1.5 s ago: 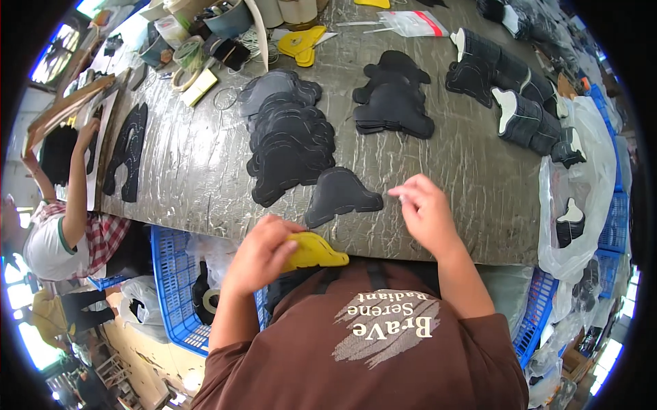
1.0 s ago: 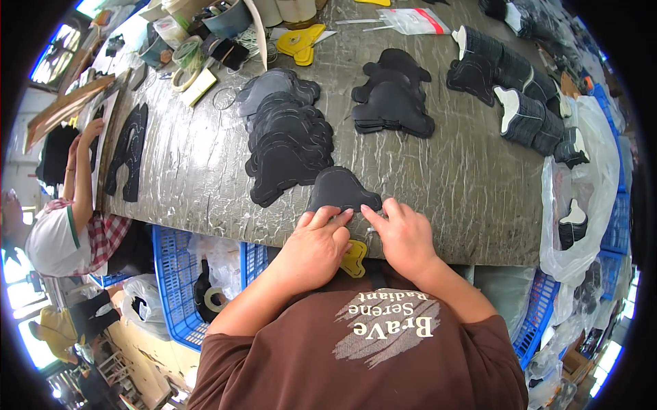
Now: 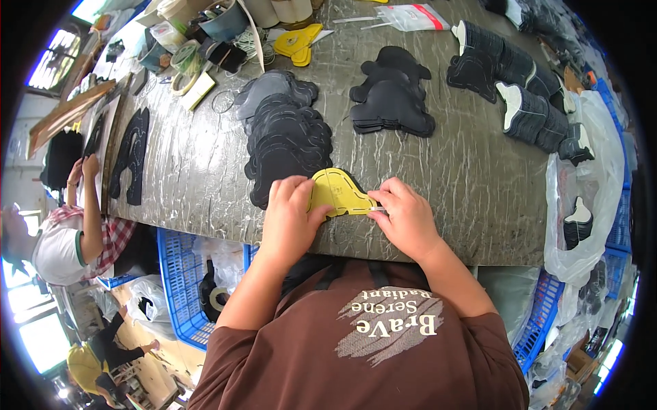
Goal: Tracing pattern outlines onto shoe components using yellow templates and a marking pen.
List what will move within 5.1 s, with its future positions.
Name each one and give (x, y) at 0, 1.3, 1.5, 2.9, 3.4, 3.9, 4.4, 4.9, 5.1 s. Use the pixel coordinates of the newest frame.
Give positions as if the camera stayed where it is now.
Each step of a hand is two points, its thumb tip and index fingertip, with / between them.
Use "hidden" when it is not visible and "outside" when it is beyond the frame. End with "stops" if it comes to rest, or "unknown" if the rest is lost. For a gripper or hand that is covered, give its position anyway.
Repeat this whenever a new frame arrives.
yellow pattern template: (337, 194) (340, 194) (340, 194) (341, 191) (341, 191) (302, 167) (226, 182) (222, 183) (258, 202)
white marking pen: (378, 209) (378, 211) hidden (380, 208) (395, 199) (382, 181) (393, 139) (402, 97) (425, 121)
black shoe component: hidden hidden hidden hidden hidden (337, 194) (328, 204) (290, 129) (290, 129)
left hand: (317, 207)/(308, 181) (326, 223)/(320, 206) (327, 222)/(321, 205) (330, 228)/(339, 200) (328, 227)/(335, 200) (285, 198)/(285, 178) (221, 197)/(218, 187) (220, 202)/(215, 190) (246, 210)/(248, 197)

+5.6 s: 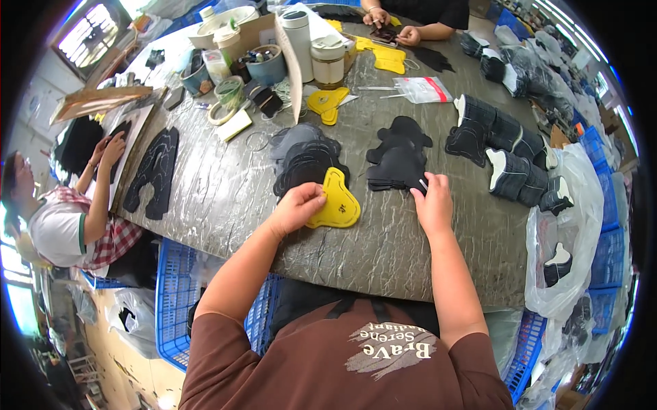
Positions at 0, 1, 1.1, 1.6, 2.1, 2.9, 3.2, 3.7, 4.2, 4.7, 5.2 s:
yellow pattern template: (335, 204) (355, 244) (338, 229) (373, 233) stops
white marking pen: (424, 184) hidden hidden (402, 255) (395, 261) (396, 259) stops
black shoe component: (398, 169) (393, 177) (384, 204) (391, 227) (378, 218) hidden hidden hidden hidden hidden hidden
left hand: (323, 200)/(323, 202) (338, 256)/(340, 248) (325, 247)/(325, 239) (362, 254)/(364, 233) (357, 260)/(357, 240) (351, 258)/(354, 242) (350, 257)/(353, 241) (351, 257)/(354, 243) (364, 274)/(373, 253) (372, 282)/(375, 256) (368, 282)/(371, 256)
right hand: (412, 192)/(423, 179) (408, 203)/(416, 201) (405, 225)/(410, 225) (391, 262)/(401, 242) stops

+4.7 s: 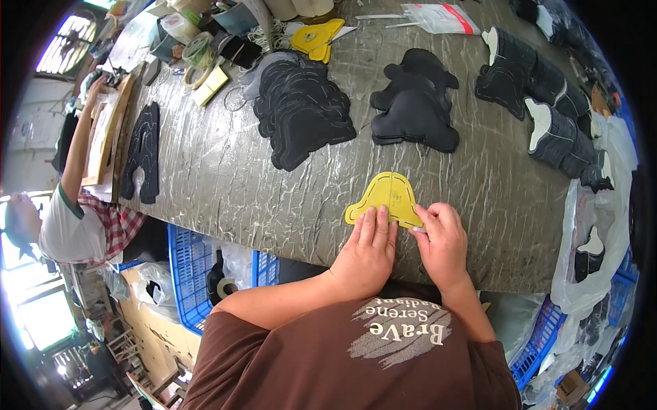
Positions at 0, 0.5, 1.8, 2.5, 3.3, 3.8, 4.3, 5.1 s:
yellow pattern template: (388, 200) (386, 200) (386, 198) (386, 199) (385, 199) (386, 199) (387, 199) (373, 194)
white marking pen: (418, 230) (418, 229) (420, 229) (420, 229) (418, 230) (418, 229) (419, 228) (378, 195)
left hand: (384, 254)/(389, 223) (380, 254)/(384, 222) (388, 261)/(387, 222) (392, 277)/(392, 225) (386, 276)/(378, 226) (378, 266)/(368, 235) (394, 273)/(399, 223) (396, 272)/(394, 224)
right hand: (414, 233)/(417, 209) (414, 233)/(417, 210) (417, 231)/(418, 211) (417, 232)/(418, 212) (416, 233)/(417, 211) (416, 232)/(417, 211) (418, 231)/(418, 210) (371, 200)/(374, 198)

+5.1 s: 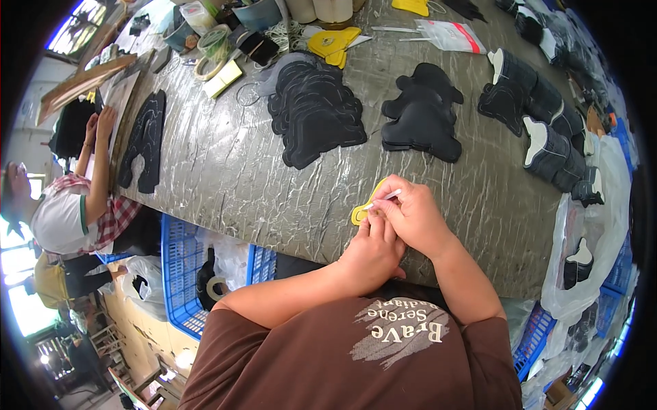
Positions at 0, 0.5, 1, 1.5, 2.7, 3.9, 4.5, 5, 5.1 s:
yellow pattern template: (376, 199) (382, 205) (388, 204) (391, 204) hidden (391, 203) (396, 206) (399, 200) (398, 200)
white marking pen: (384, 199) (392, 188) (400, 176) (411, 174) (424, 177) (447, 231) (438, 237) (378, 217) (377, 217)
right hand: (377, 202)/(380, 201) (386, 190)/(390, 188) (395, 173)/(401, 171) (405, 172)/(411, 169) (417, 175)/(422, 175) (441, 226)/(446, 229) (435, 233)/(441, 236) (371, 222)/(377, 218) (370, 221)/(378, 219)

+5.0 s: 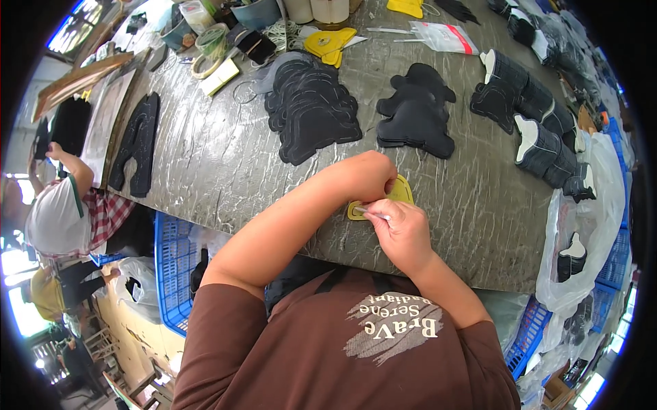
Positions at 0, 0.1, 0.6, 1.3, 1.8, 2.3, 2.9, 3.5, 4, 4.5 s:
white marking pen: (374, 212) (372, 212) (404, 211) (413, 217) (412, 217) (412, 216) (413, 217) (386, 221) (374, 218) (395, 216)
left hand: (378, 204)/(380, 191) (377, 204)/(379, 190) (379, 204)/(380, 194) (366, 196)/(363, 187) (353, 203)/(355, 194) (354, 205)/(356, 194) (371, 206)/(381, 196) stops
right hand: (366, 217)/(373, 213) (365, 216)/(373, 214) (386, 219)/(396, 210) (405, 226)/(412, 207) (403, 226)/(412, 208) (404, 227)/(413, 208) (403, 226)/(412, 207) (373, 222)/(379, 220) (367, 222)/(369, 217) (387, 215)/(392, 215)

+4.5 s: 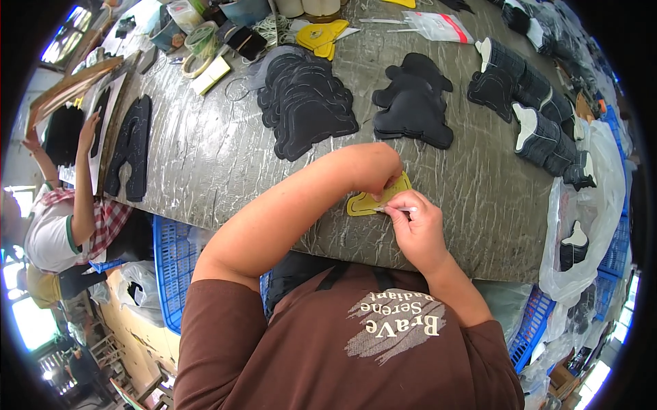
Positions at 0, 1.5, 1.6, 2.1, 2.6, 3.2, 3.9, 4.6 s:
yellow pattern template: (384, 197) (383, 199) (383, 199) (388, 199) (389, 199) (323, 124) (239, 135) (236, 139)
white marking pen: (395, 209) (408, 210) (405, 211) (426, 213) (447, 211) (440, 131) (435, 119) hidden
black shoe component: hidden hidden hidden hidden hidden (342, 139) (311, 128) (311, 128)
black shoe component: (414, 114) (414, 114) (414, 114) (414, 114) (414, 114) (414, 114) (409, 117) (398, 169)
left hand: (373, 199)/(379, 189) (372, 198)/(377, 190) (372, 198)/(377, 189) (371, 198)/(377, 188) (369, 196)/(382, 179) (310, 120)/(304, 109) (217, 135)/(221, 131) (214, 142)/(219, 136)
right hand: (387, 209)/(393, 208) (398, 206)/(405, 207) (396, 207)/(403, 208) (416, 211)/(422, 212) (441, 206)/(443, 206) (430, 149)/(439, 130) (425, 141)/(436, 129) (414, 188)/(417, 177)

